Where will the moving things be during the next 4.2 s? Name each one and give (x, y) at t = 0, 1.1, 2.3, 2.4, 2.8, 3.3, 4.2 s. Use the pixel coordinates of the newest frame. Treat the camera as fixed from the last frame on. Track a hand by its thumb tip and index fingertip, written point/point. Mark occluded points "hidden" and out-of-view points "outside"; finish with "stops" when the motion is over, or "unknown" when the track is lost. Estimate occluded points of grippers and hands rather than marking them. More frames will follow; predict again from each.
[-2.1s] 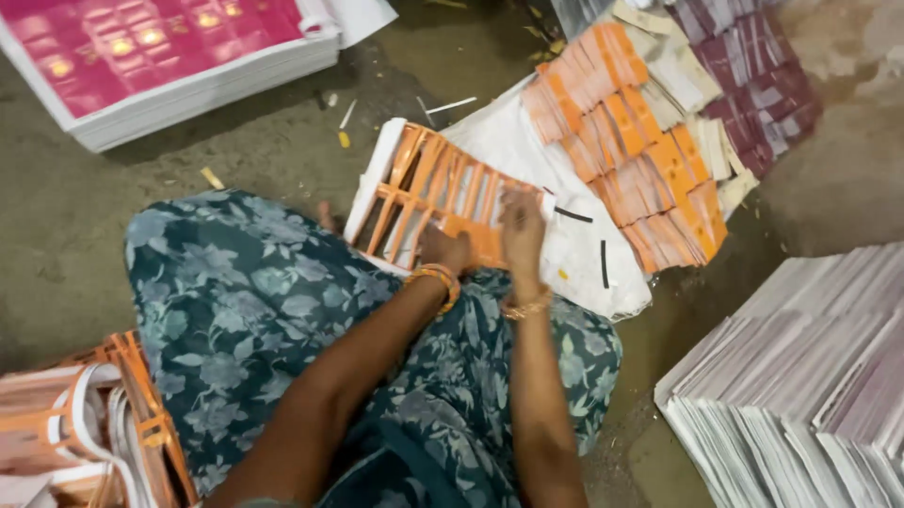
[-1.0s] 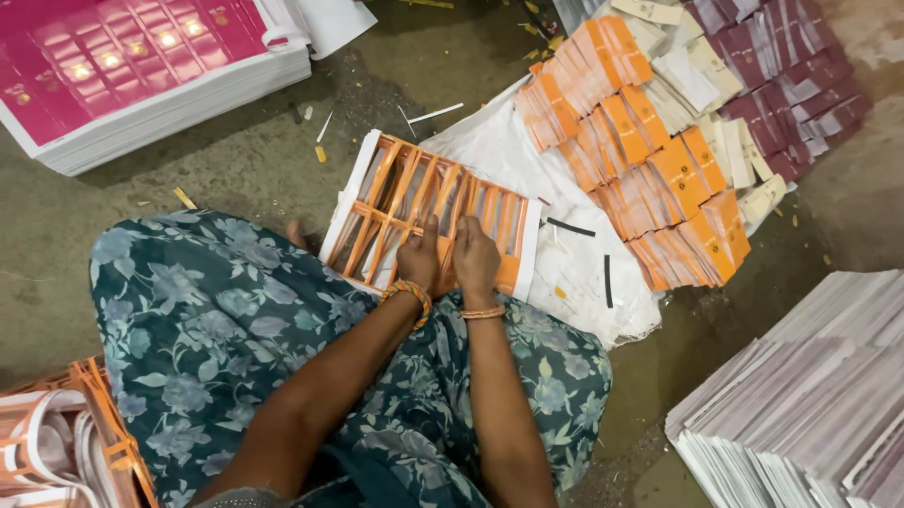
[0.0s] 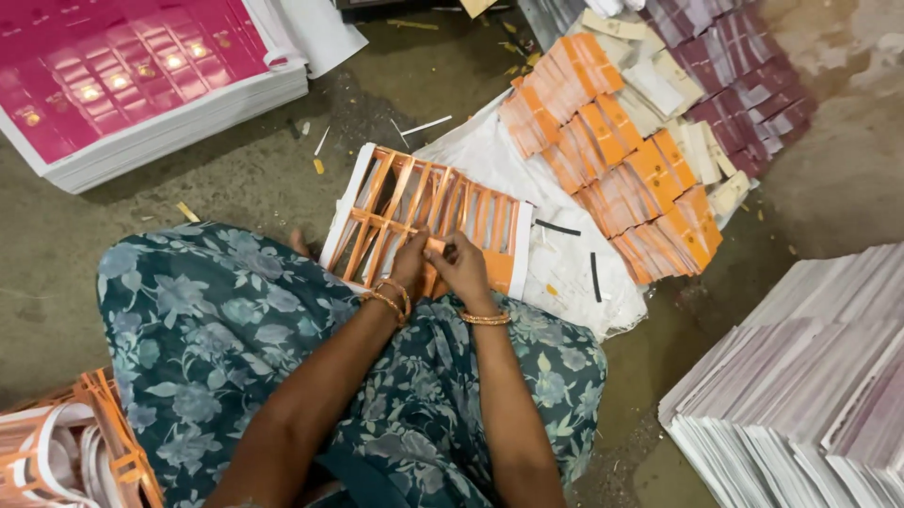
bundle of orange tags: (436, 261) (421, 268) (452, 279) (448, 277) (442, 263) (416, 271) (430, 284)
left hand: (422, 226)/(437, 232) (428, 225)/(436, 245) (444, 257)/(421, 234) (449, 274)/(428, 246) (433, 278)/(432, 273) (444, 283)/(440, 277) (452, 288)/(439, 274)
right hand: (427, 250)/(444, 247) (425, 272)/(431, 270) (480, 258)/(480, 243) (469, 259)/(470, 247) (482, 250)/(488, 241) (431, 269)/(439, 235) (438, 288)/(439, 261)

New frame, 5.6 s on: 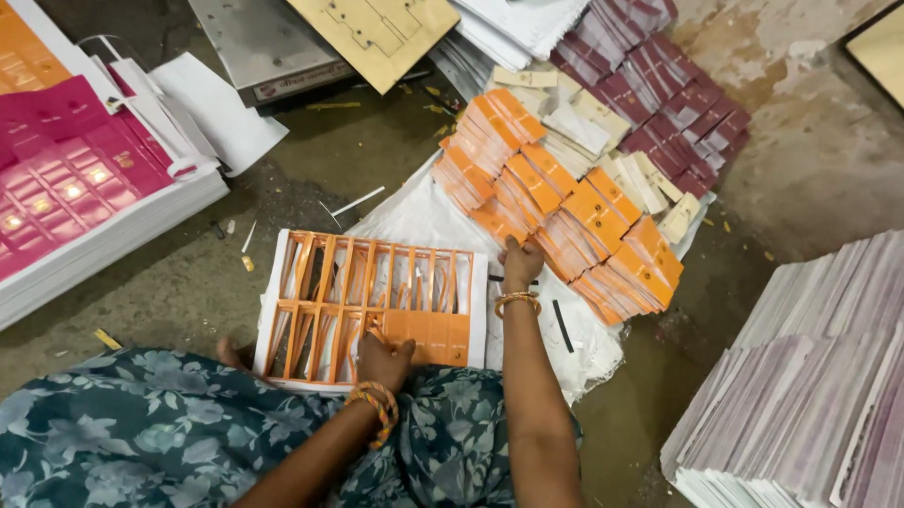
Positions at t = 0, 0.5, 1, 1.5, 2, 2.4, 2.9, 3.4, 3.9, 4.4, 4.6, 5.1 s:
stack of orange die-cut sheets: (373, 310) (363, 309) (345, 318) (339, 315) (330, 333) (219, 431) (247, 406) (235, 405) (201, 422) (199, 419) (197, 415) (206, 426)
bundle of orange tags: (499, 223) (482, 232) stops
bundle of orange tags: hidden hidden hidden hidden hidden hidden hidden (349, 449) (304, 466) (233, 497) outside (478, 336)
left hand: (409, 340)/(382, 344) (403, 336)/(383, 333) (395, 349)/(399, 337) (372, 374)/(353, 323) (356, 379)/(341, 338) (253, 437)/(277, 413) (269, 406)/(302, 392) (264, 408)/(322, 394) (270, 405)/(307, 402) (272, 410)/(304, 413) (278, 400)/(295, 437) (273, 405)/(283, 456)
right hand: (510, 234)/(511, 246) (481, 273)/(501, 280) (458, 290)/(469, 301) (441, 343)/(454, 321) (445, 332)/(452, 322) (445, 347)/(446, 339) (397, 353)/(407, 344) (371, 347)/(398, 341) (359, 378)/(400, 359) (240, 475)/(274, 454) outside (513, 331)/(512, 332)

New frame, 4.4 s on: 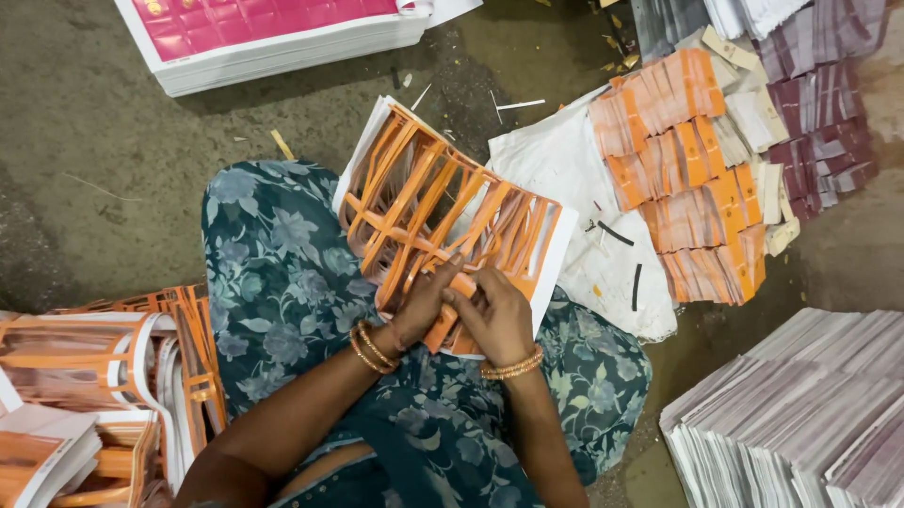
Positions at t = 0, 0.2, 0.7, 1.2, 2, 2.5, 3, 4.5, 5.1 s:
stack of orange die-cut sheets: (449, 237) (441, 234) (441, 246) (443, 248) (461, 273) (458, 269) (454, 261) (437, 262) (445, 259)
bundle of orange tags: (449, 310) (436, 335) (635, 268) (566, 244) (579, 234) stops
left hand: (453, 256)/(470, 270) (452, 251)/(455, 287) (447, 253)/(441, 297) (443, 265)/(434, 307) (451, 355)/(443, 323) (478, 393)/(458, 331) (488, 311)/(483, 317) (468, 285)/(464, 327) (468, 291)/(460, 327)
right hand: (444, 296)/(470, 292) (428, 340)/(441, 323) (678, 276)/(666, 277) (593, 235)/(607, 249) (536, 310)/(561, 301) (544, 317)/(566, 305) (540, 314)/(554, 307) (453, 353)/(466, 348) (445, 360)/(448, 328)

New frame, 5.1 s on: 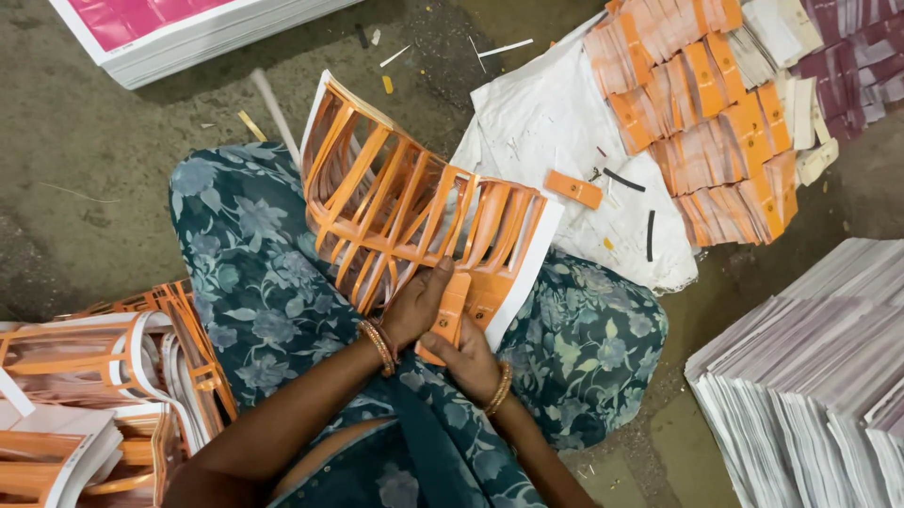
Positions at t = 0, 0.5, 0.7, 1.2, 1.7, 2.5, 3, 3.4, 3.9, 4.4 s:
stack of orange die-cut sheets: (421, 229) (408, 227) (402, 226) (399, 223) (414, 230) (417, 231) (416, 227) (392, 226) (369, 213) (369, 213)
bundle of orange tags: (446, 316) (562, 318) (633, 249) (554, 217) (567, 229) stops
bundle of orange tags: hidden hidden hidden hidden hidden hidden (452, 324) (455, 312) (453, 283) (449, 351)
left hand: (447, 262)/(445, 298) (433, 249)/(434, 290) (440, 256)/(451, 265) (456, 276)/(449, 271) (464, 287)/(459, 278) (473, 316)/(460, 266) (463, 317)/(479, 280) (468, 297)/(478, 270) (435, 231)/(467, 240) (426, 218)/(451, 245)
right hand: (426, 336)/(429, 302) (566, 342)/(561, 319) (622, 271)/(631, 258) (562, 229)/(575, 223) (580, 225)/(594, 215) (529, 267)/(526, 262) (523, 251)/(515, 252) (507, 229)/(518, 232) (443, 274)/(463, 249) (442, 352)/(451, 332)

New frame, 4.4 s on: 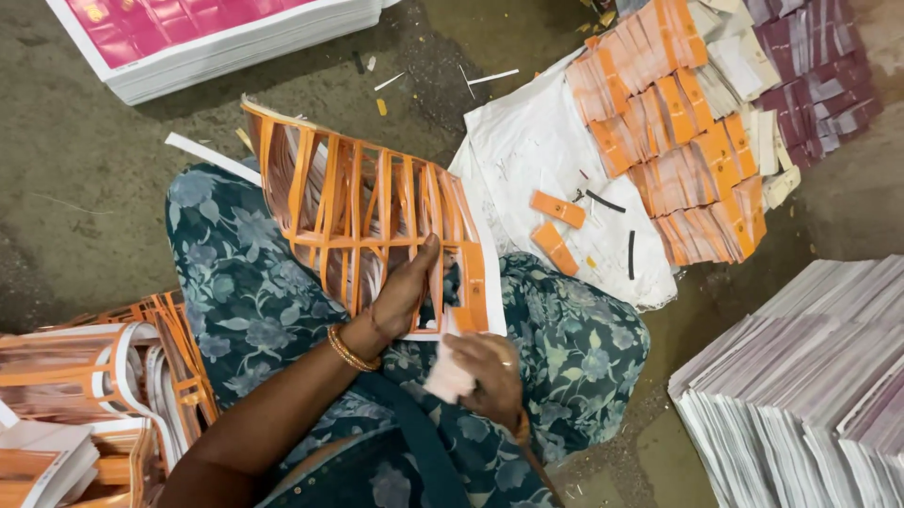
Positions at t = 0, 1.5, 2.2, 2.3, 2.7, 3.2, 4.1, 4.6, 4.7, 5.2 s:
stack of orange die-cut sheets: (374, 230) (394, 220) (391, 223) (392, 223) (390, 227) (402, 240) (427, 240) (409, 231) (408, 229) (385, 229)
bundle of orange tags: (452, 364) (516, 171) (509, 181) (511, 180) (505, 186) stops
left hand: (429, 236)/(453, 263) (466, 267)/(470, 263) (463, 269)/(468, 261) (463, 269)/(465, 264) (461, 270)/(464, 266) (455, 297)/(453, 295) (483, 387)/(467, 317) (480, 287)/(478, 290) (472, 270)/(474, 286) (451, 250)/(461, 268)
right hand: (445, 365)/(455, 345) (505, 180)/(535, 149) (527, 173)/(531, 174) (534, 171)/(535, 171) (518, 188)/(525, 183) (497, 267)/(502, 259) (503, 306)/(520, 288) (526, 288)/(521, 257) (521, 279)/(506, 262) (511, 253)/(495, 260)

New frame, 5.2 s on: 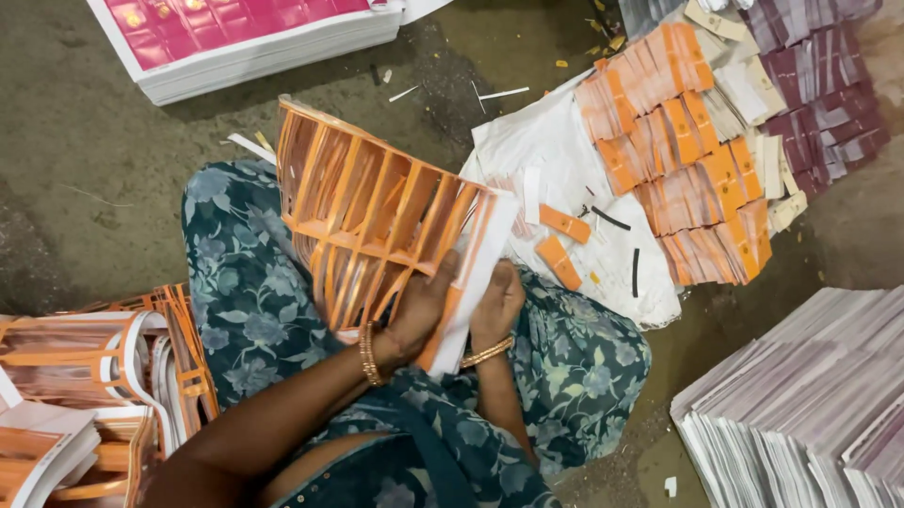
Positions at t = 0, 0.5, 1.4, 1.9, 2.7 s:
stack of orange die-cut sheets: (388, 237) (403, 226) (397, 237) (399, 232) (372, 229)
bundle of orange tags: (439, 329) (472, 292) (437, 339) (450, 317) (463, 354)
left hand: (452, 259)/(463, 278) (466, 253)/(462, 286) (468, 280)/(473, 300) (454, 252)/(463, 292) (438, 234)/(445, 278)
right hand: (513, 265)/(497, 273) (504, 284)/(485, 278) (501, 267)/(482, 286) (482, 296)/(506, 279) (475, 364)/(479, 346)

